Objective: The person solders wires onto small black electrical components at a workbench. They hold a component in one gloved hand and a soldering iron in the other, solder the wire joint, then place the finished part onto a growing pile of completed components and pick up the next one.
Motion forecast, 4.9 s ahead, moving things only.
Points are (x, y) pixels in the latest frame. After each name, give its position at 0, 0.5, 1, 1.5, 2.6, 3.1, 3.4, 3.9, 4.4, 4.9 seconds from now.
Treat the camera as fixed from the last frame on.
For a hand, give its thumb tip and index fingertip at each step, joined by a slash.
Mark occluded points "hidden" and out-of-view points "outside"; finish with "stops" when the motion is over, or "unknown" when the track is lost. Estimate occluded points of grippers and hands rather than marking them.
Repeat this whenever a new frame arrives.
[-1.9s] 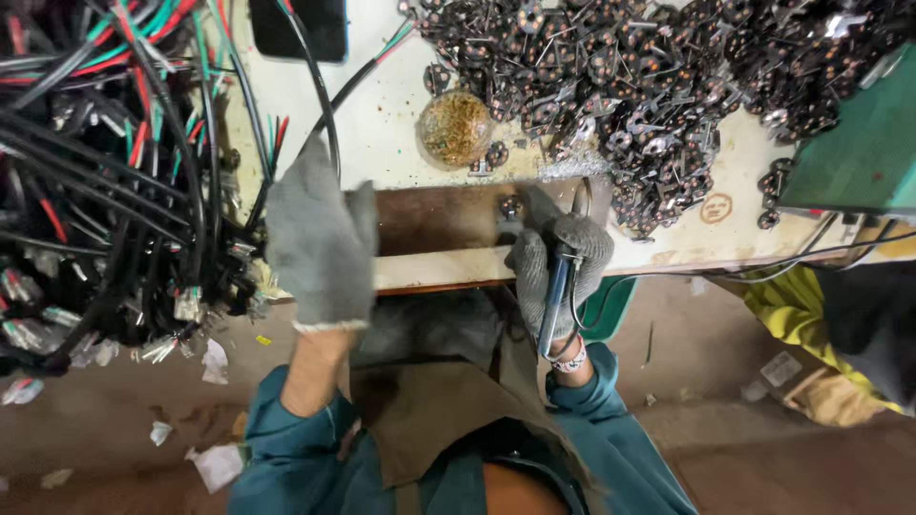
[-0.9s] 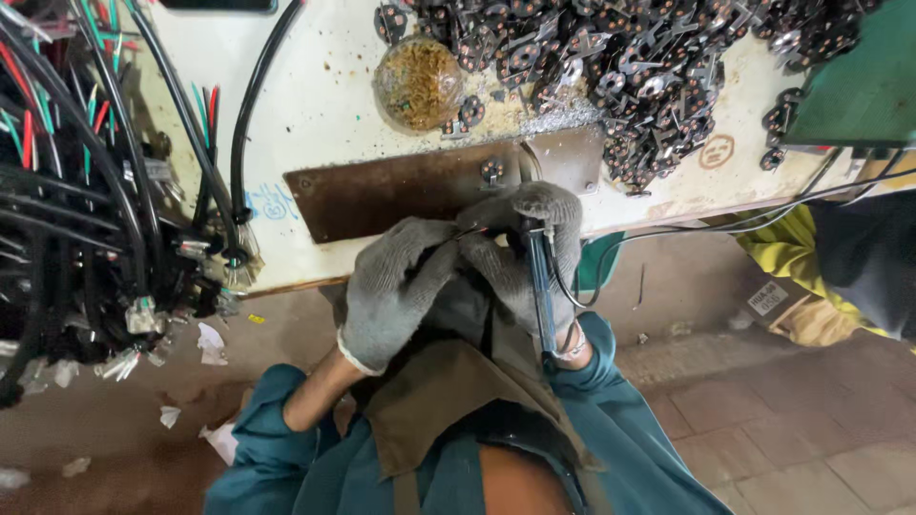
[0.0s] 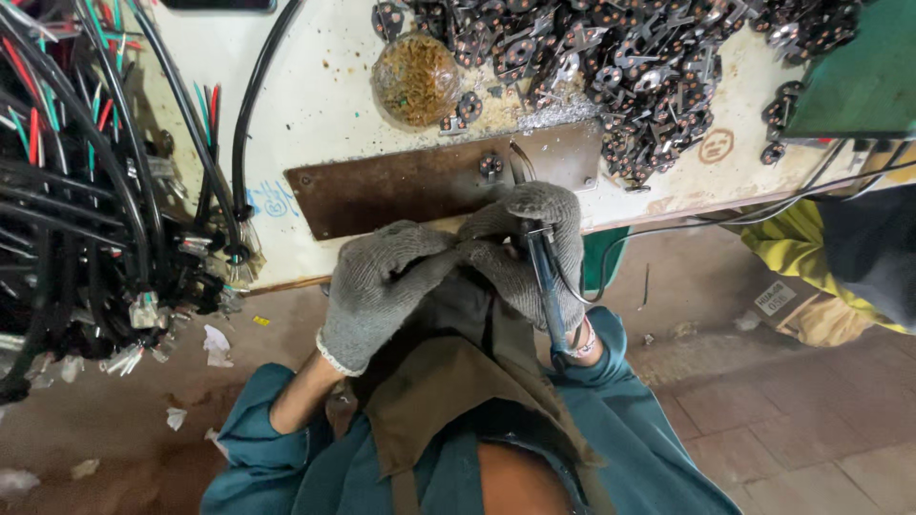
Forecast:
blue-handled soldering iron: (540, 257) (547, 254) (553, 230) (536, 277) (525, 273) (521, 270) (517, 273) (606, 241) (482, 270) (531, 258)
black cable with red and green leads: (426, 260) (426, 246) (380, 205) (429, 210) (342, 267) (340, 267) (340, 268) (338, 267) (332, 288) (425, 229)
small round black component: (491, 167) (491, 167) (488, 170) (462, 180) (464, 184) (465, 185) (467, 186) (465, 185) (465, 182) (448, 183)
left hand: (444, 259)/(444, 244) (445, 233)/(437, 228) (417, 179)/(400, 173) (448, 198)/(439, 190) (464, 214)/(453, 192) (463, 216)/(453, 184) (458, 211)/(452, 193) (460, 208)/(460, 186) (458, 200)/(448, 196) (454, 229)/(439, 204)
right hand: (462, 252)/(474, 237) (495, 211)/(517, 227) (496, 190)/(532, 176) (507, 249)/(508, 228) (492, 256)/(496, 234) (494, 238)/(498, 230) (485, 264)/(488, 238) (532, 223)/(540, 239) (471, 244)/(470, 238) (470, 234)/(475, 222)

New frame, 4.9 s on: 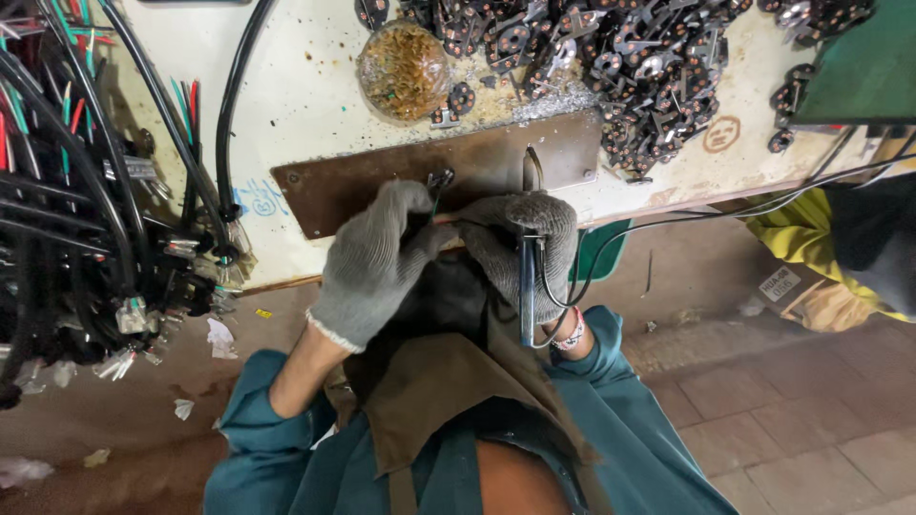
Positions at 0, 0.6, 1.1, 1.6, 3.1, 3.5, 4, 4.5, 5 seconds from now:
blue-handled soldering iron: (528, 255) (543, 247) (552, 237) (514, 248) (533, 272) (511, 282) (525, 273) stops
black cable with red and green leads: (418, 226) (420, 236) (377, 86) (443, 240) (440, 214) (450, 205) stops
small round black component: (441, 179) (444, 190) (336, 24) (452, 195) (462, 192) stops
left hand: (448, 226)/(432, 200) (451, 239)/(452, 229) (385, 95)/(371, 91) (452, 250)/(443, 239) (450, 205)/(444, 187) stops
right hand: (466, 230)/(470, 217) (466, 233)/(502, 200) (499, 202)/(518, 174) (480, 230)/(490, 207) (498, 246)/(497, 234) (489, 278)/(490, 252) (489, 243)/(499, 236) (491, 254)/(495, 244) (489, 255)/(491, 237)

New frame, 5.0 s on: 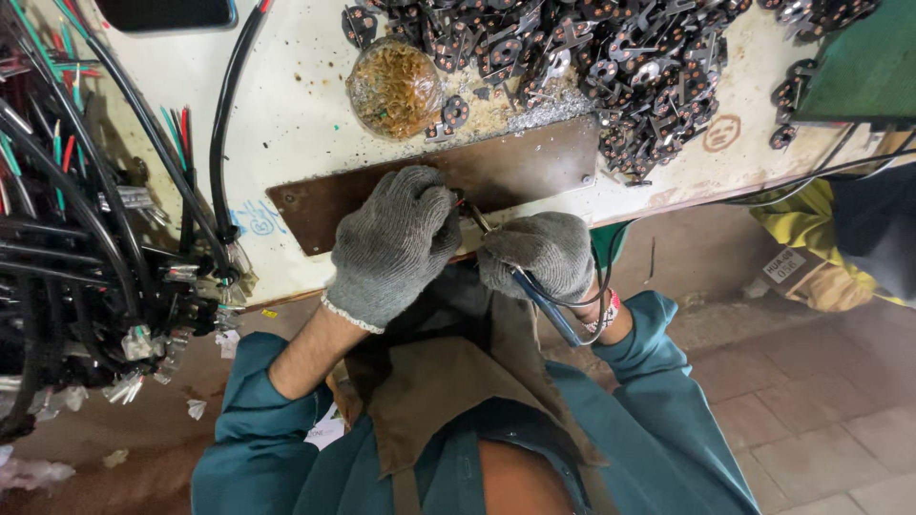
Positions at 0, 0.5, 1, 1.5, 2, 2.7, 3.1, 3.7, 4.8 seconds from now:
blue-handled soldering iron: (520, 276) (593, 260) (526, 242) (562, 267) (512, 246) (586, 229) (566, 195) (520, 274) (623, 252)
black cable with red and green leads: (448, 215) (405, 232) (405, 226) (327, 300) (411, 238) hidden hidden hidden hidden
small round black component: (458, 199) (424, 209) (425, 203) (456, 207) (455, 207) hidden hidden hidden hidden
black cable with red and green leads: (220, 117) (220, 117) (220, 117) (220, 117) (220, 117) (220, 117) (231, 131) (407, 287) hidden
left hand: (449, 220)/(442, 203) (418, 213)/(410, 209) (418, 215)/(407, 208) (447, 223)/(441, 212) (417, 241)/(396, 215) (331, 208)/(279, 172) (245, 161)/(217, 169) (422, 280)/(418, 264) (341, 348)/(344, 322)
right hand: (490, 261)/(490, 244) (527, 179)/(564, 178) (504, 214)/(505, 199) (513, 232)/(524, 201) (468, 213)/(494, 209) (547, 153)/(589, 150) (531, 130)/(547, 121) (467, 257)/(508, 238) (542, 221)/(581, 205)

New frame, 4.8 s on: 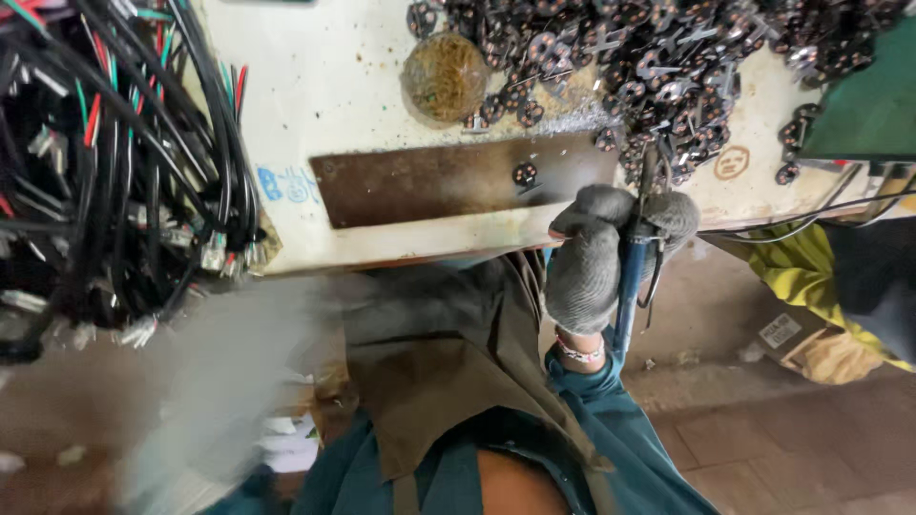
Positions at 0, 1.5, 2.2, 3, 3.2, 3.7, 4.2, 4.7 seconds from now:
blue-handled soldering iron: (637, 255) (559, 250) (562, 246) (553, 284) (555, 294) (559, 271) (565, 256) (583, 241)
black cable with red and green leads: hidden hidden (358, 235) (447, 232) (452, 265) (443, 246) (443, 251) (409, 185)
left hand: (360, 311)/(367, 285) (222, 141)/(202, 130) (346, 256)/(348, 228) (458, 240)/(457, 224) (463, 259)/(463, 239) (466, 252)/(460, 237) (469, 251)/(467, 243) (449, 167)/(433, 164)
right hand: (562, 220)/(599, 209) (502, 238)/(498, 228) (494, 243)/(525, 214) (483, 251)/(499, 239) (484, 255)/(493, 242) (485, 248)/(526, 230) (489, 239)/(510, 227) (527, 201)/(546, 188)

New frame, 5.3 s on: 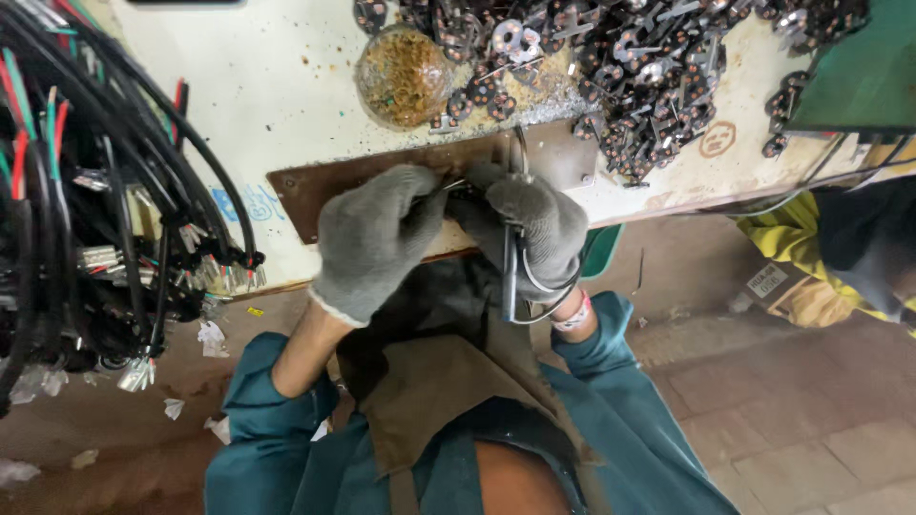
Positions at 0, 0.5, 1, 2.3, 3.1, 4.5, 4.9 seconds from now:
blue-handled soldering iron: (512, 236) (541, 270) (525, 272) (525, 265) (581, 255) (544, 253) (533, 271)
black cable with red and green leads: (419, 205) (432, 211) (435, 212) (340, 269) (436, 227) (409, 236) (414, 246)
small round black component: (472, 186) (464, 183) (465, 183) (461, 177) (452, 192) (447, 185) (456, 190)
left hand: (440, 201)/(425, 194) (449, 208)/(440, 192) (449, 208)/(442, 192) (464, 215)/(457, 190) (449, 220)/(443, 201) (437, 232)/(442, 230) (445, 248)/(448, 239)
right hand: (474, 213)/(510, 195) (510, 240)/(523, 227) (499, 247)/(501, 234) (487, 249)/(492, 229) (538, 241)/(530, 222) (469, 240)/(480, 223) (465, 238)/(474, 232)

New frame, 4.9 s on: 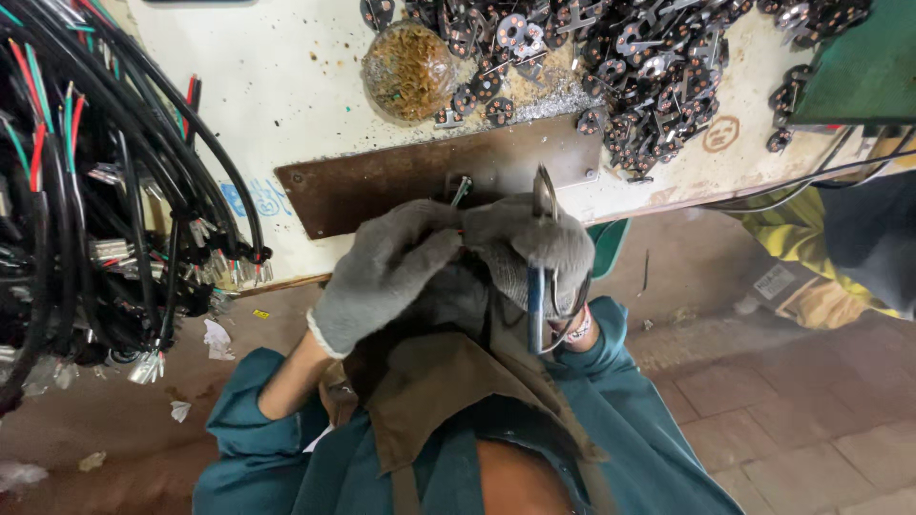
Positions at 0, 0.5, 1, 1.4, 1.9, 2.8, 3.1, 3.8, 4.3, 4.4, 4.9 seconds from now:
blue-handled soldering iron: (538, 265) (561, 248) (556, 233) (512, 243) (519, 242) (535, 270) (520, 272) (529, 260) (529, 267) (522, 263) (604, 269)
black cable with red and green leads: (419, 240) (426, 240) (383, 106) (417, 240) (431, 220) (442, 214) (448, 210) (447, 206) (450, 210) (446, 205) (438, 215)
small round black component: (461, 185) (459, 187) (365, 15) (453, 193) (462, 189) (463, 188) (462, 186) (463, 184) (463, 184) (463, 184) (455, 186)
left hand: (451, 242)/(454, 233) (462, 235)/(467, 223) (394, 89)/(386, 80) (444, 240)/(437, 227) (455, 216)/(449, 203) (454, 201)/(444, 188) (458, 205)/(449, 192) (457, 204)/(451, 189) (457, 205)/(451, 190) (457, 203)/(452, 189) (446, 204)/(440, 195)
right hand: (470, 233)/(479, 227) (471, 237)/(505, 206) (498, 206)/(508, 172) (466, 221)/(491, 201) (471, 225)/(496, 201) (498, 245)/(500, 226) (490, 263)/(495, 238) (503, 245)/(505, 230) (489, 245)/(490, 235) (488, 241)/(492, 231) (543, 234)/(557, 228)

